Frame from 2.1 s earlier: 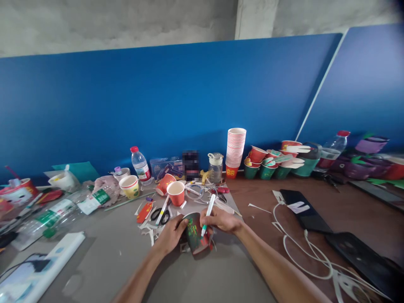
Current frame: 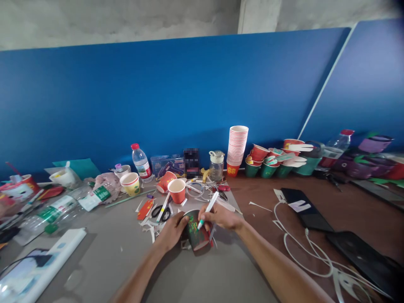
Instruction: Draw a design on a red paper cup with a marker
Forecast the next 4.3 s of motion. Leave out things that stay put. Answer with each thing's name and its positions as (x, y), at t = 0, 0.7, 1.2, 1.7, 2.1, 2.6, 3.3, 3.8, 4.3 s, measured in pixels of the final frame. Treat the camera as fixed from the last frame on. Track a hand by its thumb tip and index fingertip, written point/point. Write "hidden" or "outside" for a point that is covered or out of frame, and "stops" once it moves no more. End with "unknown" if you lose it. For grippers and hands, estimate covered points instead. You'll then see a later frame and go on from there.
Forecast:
left hand: (188, 215)/(189, 224) (188, 215)/(189, 223) (185, 218)/(190, 210) (189, 217)/(188, 218) (188, 217)/(188, 221) (188, 217)/(188, 220) (188, 217)/(186, 224) stops
right hand: (202, 217)/(201, 221) (203, 210)/(202, 215) (201, 217)/(200, 222) (201, 211)/(201, 216) (200, 216)/(199, 221) (200, 207)/(200, 213) (201, 208)/(198, 210) (202, 223)/(199, 222) (201, 219)/(198, 218)

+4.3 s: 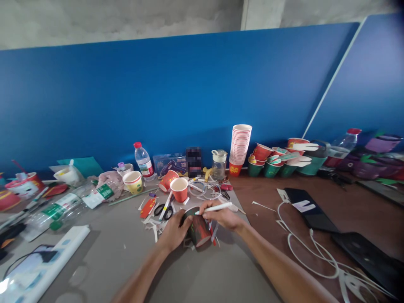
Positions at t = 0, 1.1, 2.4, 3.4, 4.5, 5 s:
left hand: (190, 215)/(188, 223) (189, 214)/(188, 221) (188, 213)/(189, 220) (186, 214)/(187, 211) stops
right hand: (203, 217)/(200, 216) (203, 213)/(201, 212) (201, 215)/(201, 218) (201, 209)/(201, 216) stops

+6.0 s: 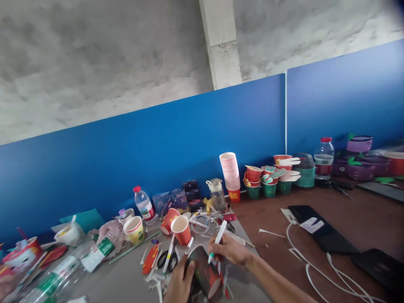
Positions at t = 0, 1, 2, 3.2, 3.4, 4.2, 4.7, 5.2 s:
white marker with green tip: (218, 241) (217, 238) (217, 241) (214, 250) (216, 242) (216, 246) stops
right hand: (208, 249)/(212, 255) (208, 244)/(211, 251) (208, 248)/(212, 255) (209, 260)/(213, 266) (209, 251)/(213, 256) (208, 252)/(212, 259) stops

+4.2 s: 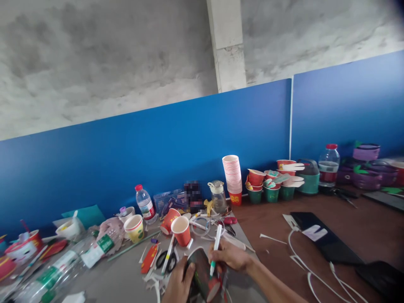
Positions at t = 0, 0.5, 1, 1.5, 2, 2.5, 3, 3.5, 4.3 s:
left hand: (191, 264)/(190, 257) (192, 263)/(191, 257) (192, 264)/(191, 258) (192, 264)/(192, 257) (193, 263)/(194, 258) (193, 263)/(194, 254) (192, 263)/(193, 249) (196, 263)/(198, 261) (196, 265)/(199, 257)

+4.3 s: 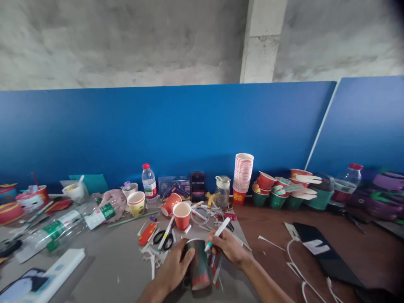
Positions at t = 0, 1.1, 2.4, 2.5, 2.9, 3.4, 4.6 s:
red paper cup colored dark green: (198, 265) (198, 264) (198, 264) (198, 266) (200, 266) (203, 261) (201, 255)
white marker with green tip: (217, 234) (214, 238) (216, 237) (214, 245) (214, 239) (218, 231) (214, 243)
left hand: (193, 249)/(196, 242) (192, 248)/(194, 241) (193, 247)/(195, 244) (193, 248)/(195, 244) (192, 246)/(196, 246) (193, 248)/(195, 250) (192, 249)/(191, 257)
right hand: (208, 238)/(209, 246) (206, 245)/(207, 251) (207, 245)/(209, 252) (206, 252)/(208, 257) (204, 242)/(204, 246) (205, 233)/(206, 237) (203, 238)/(199, 241)

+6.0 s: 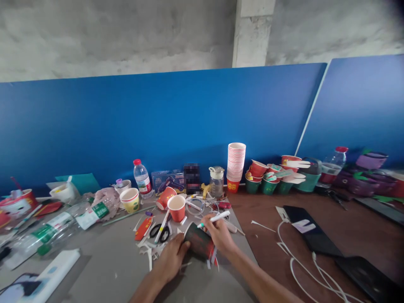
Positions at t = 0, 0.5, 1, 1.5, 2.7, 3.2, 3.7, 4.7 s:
white marker with green tip: (215, 219) (210, 223) (210, 223) (210, 221) (209, 222) (210, 220) (211, 218) (210, 226)
right hand: (202, 218)/(203, 228) (199, 224)/(200, 233) (198, 224)/(198, 230) (199, 223)/(198, 229) (197, 223)/(196, 228) (198, 221)/(198, 228) (200, 221)/(199, 228) (198, 226)/(196, 231)

